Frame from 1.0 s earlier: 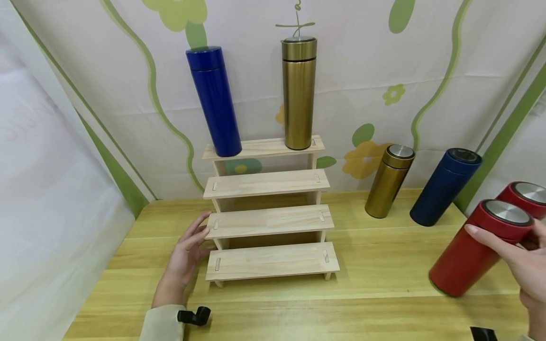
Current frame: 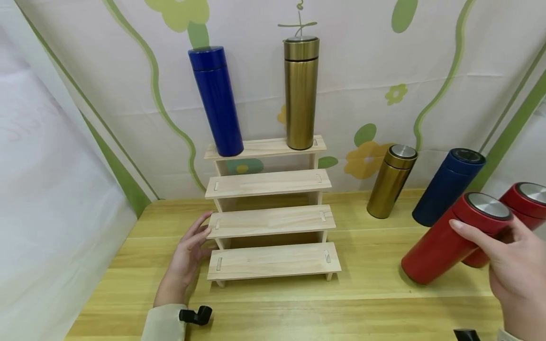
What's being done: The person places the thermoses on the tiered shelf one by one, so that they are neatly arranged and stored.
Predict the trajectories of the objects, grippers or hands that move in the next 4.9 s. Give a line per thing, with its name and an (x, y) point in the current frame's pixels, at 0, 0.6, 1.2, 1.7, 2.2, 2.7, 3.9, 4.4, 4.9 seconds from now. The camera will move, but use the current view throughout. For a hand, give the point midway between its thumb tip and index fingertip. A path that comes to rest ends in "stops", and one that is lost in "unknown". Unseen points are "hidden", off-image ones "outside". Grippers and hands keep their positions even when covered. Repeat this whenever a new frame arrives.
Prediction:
red thermos: (454, 239) (416, 214) (389, 190) (363, 187) (332, 176) (311, 173) (226, 146) (218, 143) (217, 144)
right hand: (472, 211) (427, 188) (395, 164) (364, 155) (330, 143) (305, 136) (211, 107) (201, 107) (202, 107)

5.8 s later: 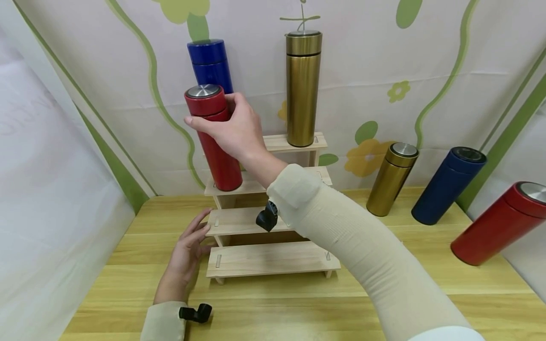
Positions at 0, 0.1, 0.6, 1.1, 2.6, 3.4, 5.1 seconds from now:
right hand: (203, 106) (202, 105) (205, 107) (216, 115) (332, 162) (412, 185) unknown

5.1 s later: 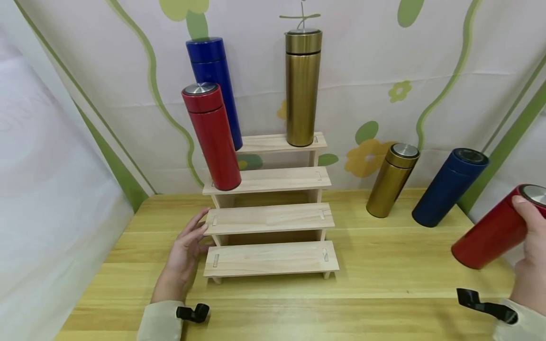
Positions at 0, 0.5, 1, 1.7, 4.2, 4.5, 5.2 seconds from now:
red thermos: (499, 226) (499, 226) (500, 226) (500, 226) hidden (457, 211) (422, 212)

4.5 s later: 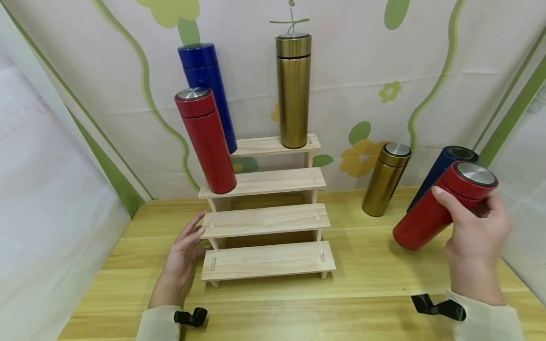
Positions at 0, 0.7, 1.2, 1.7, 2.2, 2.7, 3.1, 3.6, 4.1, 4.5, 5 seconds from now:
red thermos: (443, 207) (410, 209) (400, 211) (390, 190) (364, 159) (333, 139) (312, 134) (303, 134) stops
right hand: (455, 185) (421, 188) (408, 190) (395, 165) (365, 130) (329, 107) (306, 102) (298, 102) (293, 104) stops

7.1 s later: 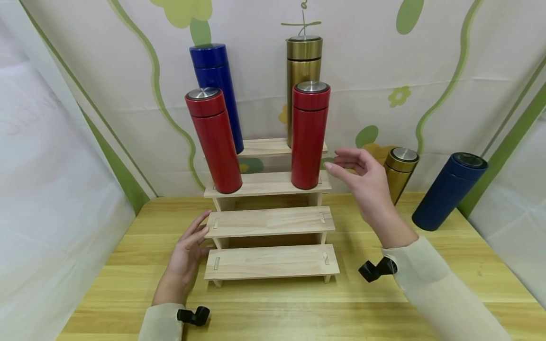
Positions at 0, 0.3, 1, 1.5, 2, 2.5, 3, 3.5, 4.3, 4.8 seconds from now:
right hand: (332, 158) (334, 167) (335, 170) (340, 171) (375, 160) (411, 159) (409, 160) (399, 161) (400, 166) (400, 168)

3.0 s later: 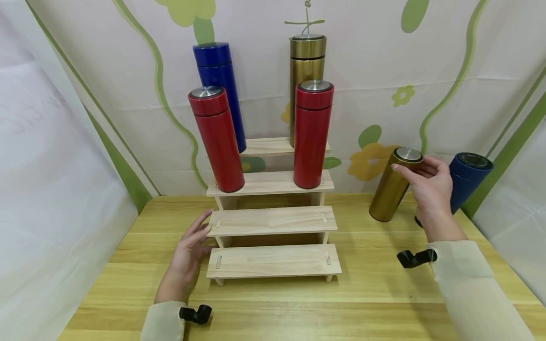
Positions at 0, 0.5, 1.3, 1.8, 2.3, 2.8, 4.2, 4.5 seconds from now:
gold thermos: (394, 185) (393, 184) (392, 186) (393, 187) (393, 188) (396, 192) (386, 196) (385, 198)
right hand: (413, 160) (402, 161) (403, 166) (404, 168) (403, 173) (407, 182) (402, 179) (402, 179)

